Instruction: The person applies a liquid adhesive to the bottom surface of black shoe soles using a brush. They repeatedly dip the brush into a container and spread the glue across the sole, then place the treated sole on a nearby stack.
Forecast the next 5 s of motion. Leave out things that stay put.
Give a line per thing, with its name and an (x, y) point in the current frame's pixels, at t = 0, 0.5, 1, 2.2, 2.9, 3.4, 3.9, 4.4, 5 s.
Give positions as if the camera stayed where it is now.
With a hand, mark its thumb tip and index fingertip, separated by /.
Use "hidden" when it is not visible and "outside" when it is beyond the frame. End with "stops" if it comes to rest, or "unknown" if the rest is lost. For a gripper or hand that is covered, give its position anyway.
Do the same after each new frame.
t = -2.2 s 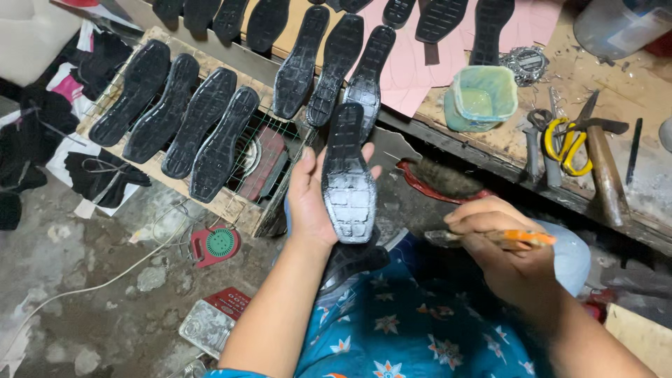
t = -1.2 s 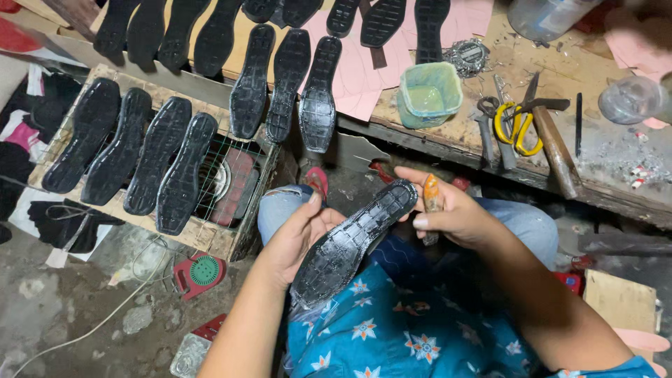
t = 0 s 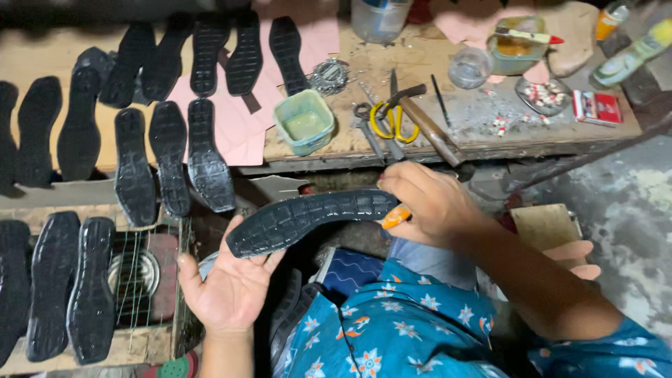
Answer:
orange-handled glue brush: (397, 217) (429, 224) (518, 265) (532, 237) (578, 317) (591, 317) (638, 147) (622, 89) (610, 78)
black shoe sole: (312, 215) (354, 188) (436, 197) (559, 221) (541, 217) stops
black shoe sole: hidden (578, 319) (578, 319) (578, 319) (576, 302) (581, 298) (612, 123) (594, 84) (580, 77)
left hand: (177, 258)/(241, 215) (241, 203)/(295, 163) (361, 207)/(397, 182) (274, 211)/(308, 210) (271, 198)/(299, 200) (272, 199)/(292, 199) (270, 202)/(289, 200) (258, 205)/(278, 201) (255, 220)/(271, 213)
right hand: (391, 228)/(384, 188) (406, 234)/(420, 194) (484, 271)/(490, 243) (521, 220)/(531, 238) (568, 314)/(581, 327) (575, 317)/(579, 324) (617, 148)/(628, 145) (595, 93)/(608, 89) (590, 76)/(603, 71)

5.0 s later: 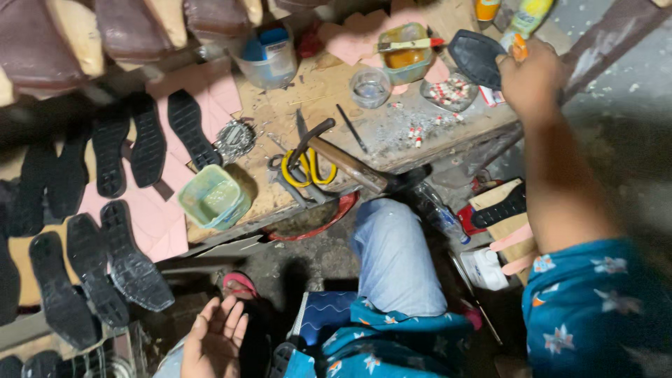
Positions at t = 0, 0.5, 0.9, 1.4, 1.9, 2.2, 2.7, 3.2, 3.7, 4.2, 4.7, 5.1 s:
orange-handled glue brush: (520, 49) (181, 138) (166, 143) (151, 134) (202, 180) (211, 168) (210, 174) (248, 210) (235, 278) (228, 280) (247, 251) (248, 264)
black shoe sole: (483, 61) (458, 67) hidden hidden hidden hidden hidden hidden hidden hidden hidden hidden
black shoe sole: (192, 129) (185, 122) (193, 117) (184, 138) (216, 342) (241, 377) (217, 370) (213, 354) (220, 352) (228, 357) (233, 355) (246, 349)
left hand: (198, 314)/(218, 296) (215, 331)/(225, 309) (185, 361)/(193, 335) (168, 344)/(122, 331) (165, 360)/(148, 330) outside/(181, 346) outside/(161, 344) outside/(156, 325) outside/(166, 323) outside/(176, 325) outside/(175, 321) outside/(194, 320)
right hand: (498, 53)/(510, 44) (188, 153)/(194, 140) (182, 164)/(190, 141) (159, 156)/(152, 128) (179, 170)/(181, 173) (209, 188)/(209, 173) (207, 190)/(207, 177) (231, 232)/(227, 211) (217, 297)/(208, 281) (215, 296)/(206, 286) (226, 266)/(226, 250) (227, 275)/(233, 260)

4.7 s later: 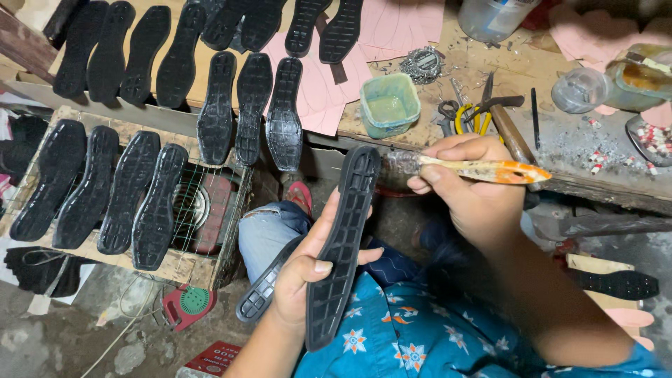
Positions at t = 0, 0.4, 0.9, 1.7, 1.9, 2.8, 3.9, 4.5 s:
orange-handled glue brush: (467, 168) (449, 180) (447, 182) (414, 224) (421, 212) (414, 76) (430, 240) (418, 251)
black shoe sole: (342, 248) (353, 251) (346, 253) (335, 233) (334, 228) (312, 209) (332, 181) (337, 154)
left hand: (327, 270)/(345, 189) (344, 278)/(356, 197) (334, 278)/(356, 198) (308, 243)/(336, 174) (304, 237)/(334, 170) (285, 226)/(317, 164) (299, 208)/(332, 131) (299, 192)/(327, 107)
right hand: (432, 169)/(448, 156) (419, 178)/(436, 169) (414, 178)/(431, 167) (392, 227)/(398, 215) (395, 223)/(398, 209) (397, 93)/(409, 83) (406, 248)/(402, 232) (399, 258)/(397, 238)

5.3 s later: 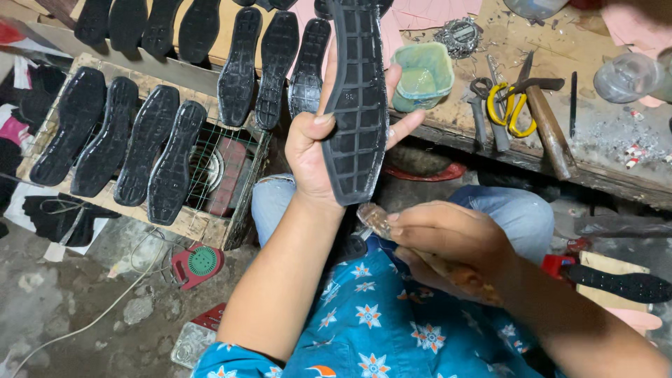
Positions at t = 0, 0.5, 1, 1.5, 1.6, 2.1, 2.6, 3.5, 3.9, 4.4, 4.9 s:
orange-handled glue brush: (428, 255) (436, 60) (461, 59) (438, 140) (430, 147) (429, 170) (432, 213) (397, 209) (417, 182) (452, 53) (452, 54)
black shoe sole: (356, 97) (336, 138) (326, 133) (359, 111) (360, 106) (366, 107) (368, 111) (372, 128) (368, 141) (327, 151) (314, 175)
left hand: (322, 125)/(339, 36) (302, 144)/(326, 90) (292, 136)/(318, 89) (329, 122)/(354, 70) (331, 117)/(350, 62) (337, 111)/(358, 65) (332, 116)/(365, 60) (306, 115)/(370, 78) (304, 130)/(371, 95) (238, 150)/(327, 102) (233, 160)/(308, 114)
right hand: (401, 248)/(396, 230) (423, 73)/(432, 57) (448, 67)/(455, 60) (420, 148)/(421, 133) (406, 154)/(412, 139) (401, 180)/(405, 162) (402, 222)/(404, 206) (379, 206)/(375, 189) (391, 187)/(389, 167) (435, 65)/(444, 54) (433, 65)/(446, 52)

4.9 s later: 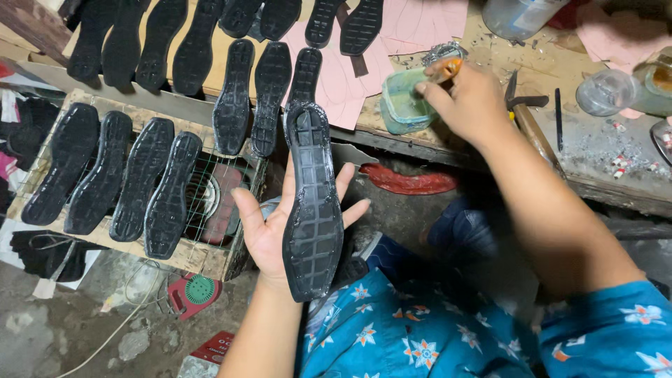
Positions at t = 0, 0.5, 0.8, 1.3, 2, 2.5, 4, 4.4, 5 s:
orange-handled glue brush: (441, 76) (451, 133) (426, 157) (421, 193) (469, 137) (475, 140) (393, 249) (402, 220) (444, 82)
black shoe sole: (312, 203) (354, 207) (361, 203) (356, 208) (357, 226) (353, 226) (359, 185) (345, 183) (321, 193)
left hand: (229, 193)/(303, 142) (283, 193)/(343, 147) (295, 190)/(349, 140) (285, 187)/(353, 146) (291, 208)/(367, 167) (287, 219)/(360, 166) (289, 166)/(361, 143) (278, 166)/(343, 135) (246, 187)/(318, 146)
right hand: (422, 87)/(434, 74) (432, 135)/(430, 131) (401, 158)/(407, 153) (397, 197)/(403, 184) (435, 139)/(446, 126) (451, 143)/(461, 131) (371, 247)/(371, 229) (392, 232)/(389, 220) (430, 87)/(437, 75)

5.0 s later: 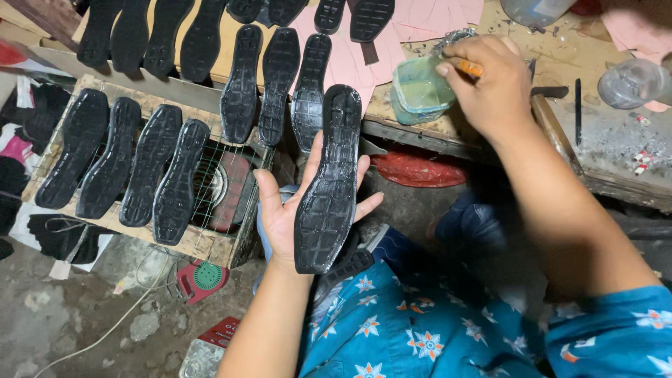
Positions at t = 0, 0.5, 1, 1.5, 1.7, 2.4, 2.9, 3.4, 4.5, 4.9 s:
orange-handled glue brush: (460, 66) (462, 159) (443, 200) (454, 219) (440, 252) (412, 257) (440, 254) (427, 263) (480, 94) (415, 242)
black shoe sole: (330, 181) (352, 184) (354, 180) (353, 162) (346, 145) (354, 122) (366, 132) (359, 133) (327, 142) (336, 134)
left hand: (252, 173)/(327, 132) (273, 174)/(352, 137) (271, 167)/(354, 132) (269, 153)/(347, 109) (258, 138)/(337, 89) (270, 115)/(335, 63) (291, 114)/(360, 76) (283, 118)/(349, 75) (254, 144)/(318, 96) (267, 131)/(322, 85)
right hand: (445, 72)/(453, 59) (440, 172)/(443, 157) (422, 203)/(421, 189) (432, 229)/(428, 209) (413, 250)/(412, 231) (404, 258)/(399, 247) (425, 261)/(413, 247) (411, 258)/(393, 246) (459, 102)/(463, 92) (400, 253)/(397, 238)

